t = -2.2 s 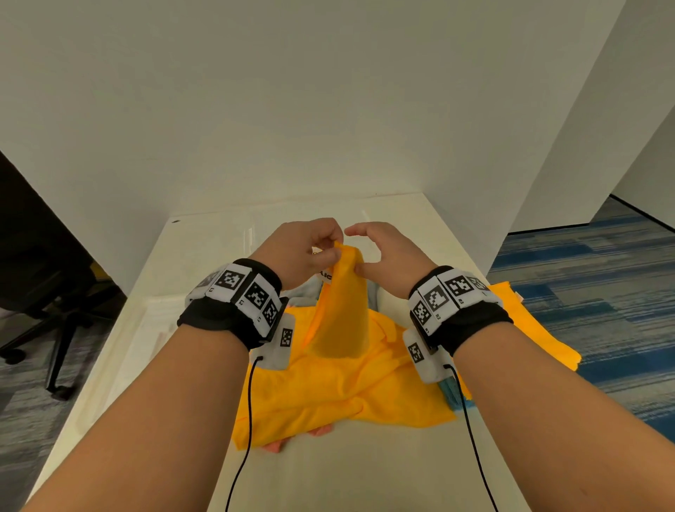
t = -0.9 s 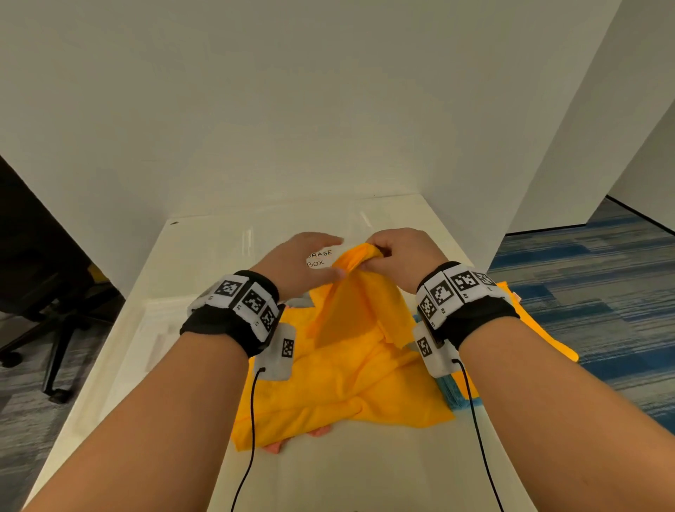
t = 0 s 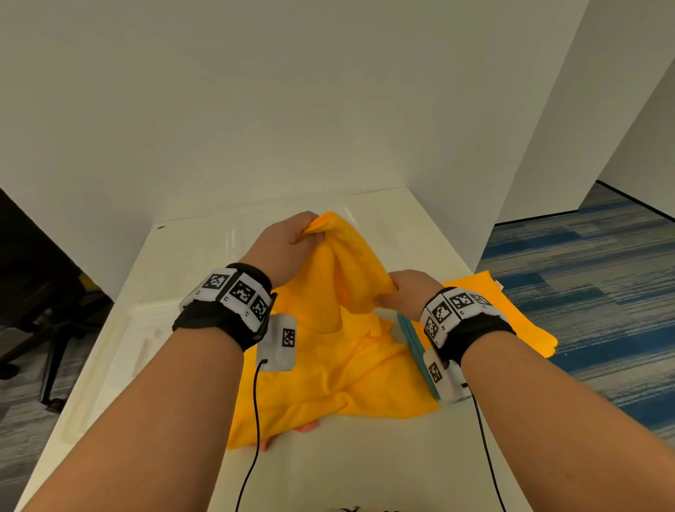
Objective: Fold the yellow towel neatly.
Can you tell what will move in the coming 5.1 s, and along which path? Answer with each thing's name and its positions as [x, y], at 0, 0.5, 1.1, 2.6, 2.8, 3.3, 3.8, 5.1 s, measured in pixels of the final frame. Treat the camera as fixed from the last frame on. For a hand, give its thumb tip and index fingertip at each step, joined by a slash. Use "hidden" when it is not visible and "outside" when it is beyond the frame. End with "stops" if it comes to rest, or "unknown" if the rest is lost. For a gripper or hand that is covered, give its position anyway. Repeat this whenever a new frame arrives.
yellow towel: [335, 269] [363, 266] [428, 300] [450, 320] [452, 320] [455, 320] [442, 321] [509, 315]
yellow towel: [332, 378] [332, 378] [332, 378] [332, 378] [332, 378] [332, 378] [332, 378] [313, 362]
left hand: [319, 229]/[326, 233] [333, 224]/[327, 222] [413, 260]/[395, 267] [456, 343]/[423, 299] [458, 348]/[426, 309] [460, 352]/[451, 339] [413, 339]/[402, 340] [248, 345]/[241, 340]
right hand: [373, 299]/[381, 300] [424, 245]/[424, 248] [494, 263]/[492, 274] [521, 305]/[530, 315] [525, 311]/[539, 315] [535, 322]/[549, 328] [484, 309]/[494, 315] [327, 330]/[346, 338]

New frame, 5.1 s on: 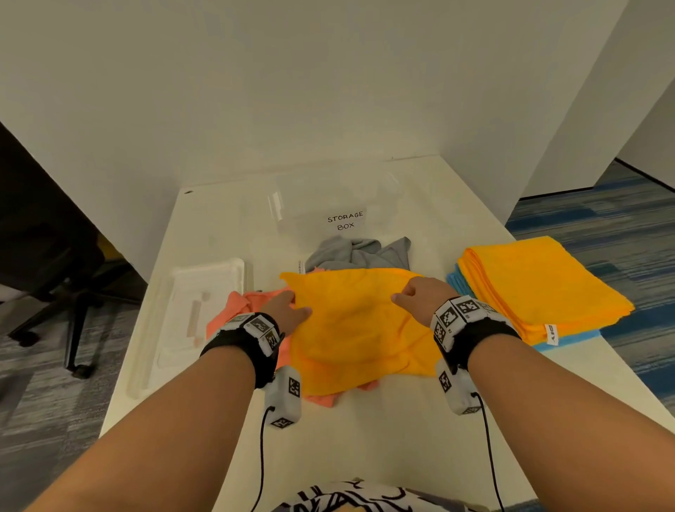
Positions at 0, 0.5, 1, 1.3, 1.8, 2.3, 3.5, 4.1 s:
yellow towel: [356, 327] [365, 317] [399, 313] [414, 302] [389, 252] [395, 264] [401, 288] [409, 266]
left hand: [311, 305]/[298, 302] [323, 249]/[332, 260] [375, 230]/[369, 246] [397, 261]/[394, 270] [320, 174]/[298, 199] [353, 183]/[358, 193] [367, 191]/[371, 196] [380, 158]/[372, 149]
right hand: [393, 291]/[408, 300] [372, 248]/[376, 259] [385, 238]/[387, 234] [423, 171]/[419, 173] [495, 121]/[493, 131] [425, 176]/[428, 172] [399, 201]/[390, 195] [426, 160]/[423, 154]

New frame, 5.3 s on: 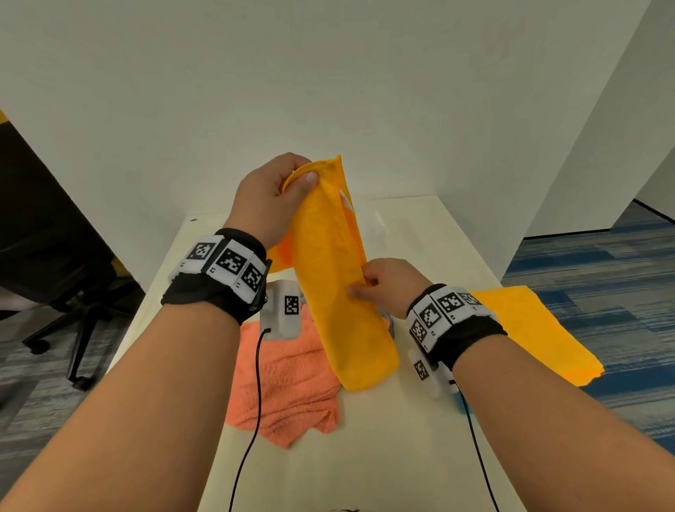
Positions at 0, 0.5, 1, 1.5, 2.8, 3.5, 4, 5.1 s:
yellow towel: [335, 274] [321, 275] [308, 273] [320, 276] [329, 287] [348, 306] stops
left hand: [309, 167]/[315, 168] [264, 169]/[269, 172] [229, 173]/[233, 178] [207, 212]/[210, 221] [216, 232]/[216, 243] [342, 250]/[333, 252] [346, 244]/[348, 253] [331, 248]/[349, 264]
right hand: [347, 287]/[371, 297] [371, 323]/[400, 325] [387, 312]/[411, 316] [425, 265]/[428, 268] [450, 246]/[447, 245] [359, 243]/[365, 241] [355, 240]/[355, 236] [340, 243]/[349, 242]

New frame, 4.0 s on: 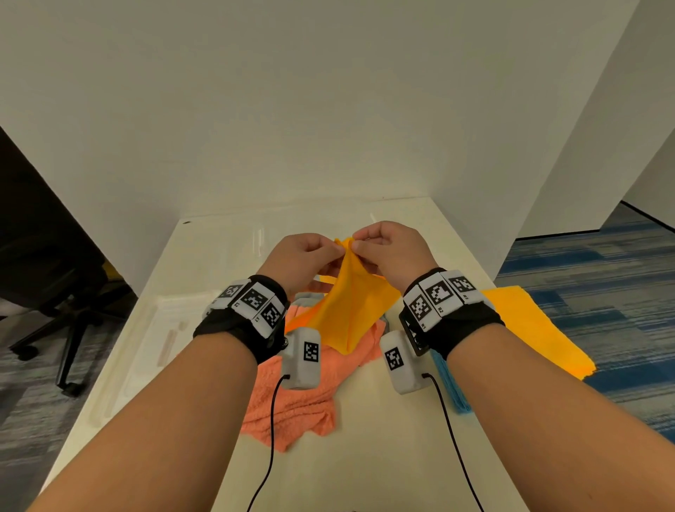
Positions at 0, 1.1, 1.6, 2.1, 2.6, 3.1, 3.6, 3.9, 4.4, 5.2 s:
yellow towel: [348, 301] [346, 304] [346, 310] [330, 292] [326, 282] [326, 244] [335, 229] [334, 223] [298, 228] [325, 311]
left hand: [342, 246]/[344, 255] [327, 250]/[345, 266] [341, 267]/[342, 246] [319, 243]/[323, 239] [296, 227]/[300, 223] [286, 191]/[291, 190] [284, 165]/[290, 166] [292, 162]/[298, 163] [254, 161]/[260, 163] [341, 261]/[346, 257]
right hand: [351, 241]/[351, 238] [337, 245]/[345, 244] [349, 252]/[345, 241] [360, 285]/[365, 279] [381, 261]/[381, 259] [336, 286]/[361, 280] [366, 297]/[366, 301] [331, 307]/[349, 303] [365, 298]/[373, 296] [331, 300]/[337, 252]

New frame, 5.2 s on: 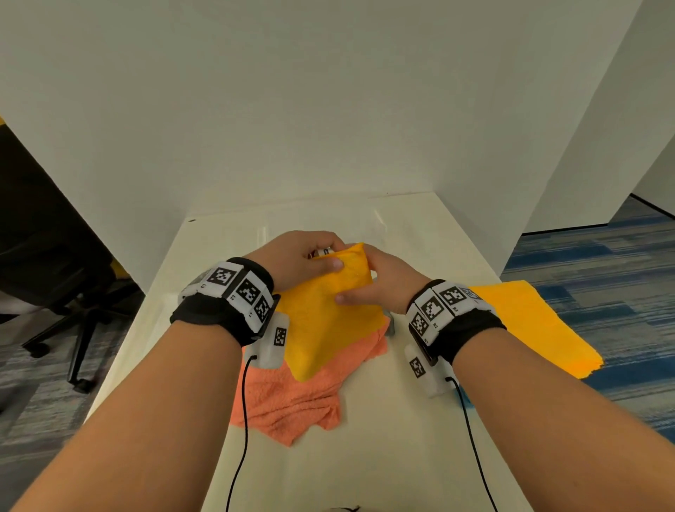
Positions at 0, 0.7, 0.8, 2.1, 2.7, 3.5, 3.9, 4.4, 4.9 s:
yellow towel: [329, 306] [335, 293] [337, 286] [429, 313] [499, 317] [514, 323] [507, 326] [513, 329] [513, 329]
pink towel: [298, 393] [298, 393] [298, 393] [298, 393] [298, 393] [298, 393] [298, 393] [298, 393] [348, 338]
left hand: [344, 256]/[349, 252] [295, 249]/[293, 243] [287, 248]/[282, 244] [390, 306]/[383, 273] [462, 318]/[434, 285] [481, 348]/[469, 315] [497, 356]/[473, 301] [487, 374]/[454, 305] [395, 338]/[374, 309]
right hand: [334, 295]/[340, 247] [331, 266]/[344, 274] [329, 257]/[342, 266] [459, 284]/[475, 283] [529, 283]/[536, 279] [566, 331]/[572, 330] [510, 326]/[512, 297] [499, 354]/[518, 309] [451, 299]/[472, 284]

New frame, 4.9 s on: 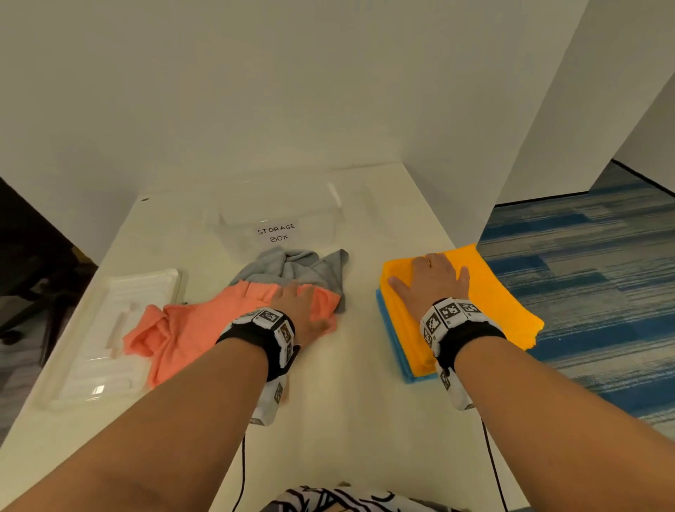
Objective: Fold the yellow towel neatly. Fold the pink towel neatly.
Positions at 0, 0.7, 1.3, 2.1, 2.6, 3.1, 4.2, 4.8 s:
pink towel: [216, 325] [270, 346] [274, 357] [277, 357] [297, 330] [300, 265] [293, 283] [311, 270]
left hand: [333, 317]/[316, 287] [215, 344]/[204, 329] [200, 352]/[197, 348] [215, 330]/[214, 313] [253, 279]/[234, 292] [218, 197]/[200, 208] [257, 215]/[255, 225] [235, 203]/[240, 194]
right hand: [393, 274]/[417, 258] [295, 314]/[308, 295] [254, 337]/[278, 333] [262, 317]/[264, 316] [290, 238]/[292, 238] [347, 199]/[358, 210] [299, 217]/[302, 230] [362, 182]/[360, 174]

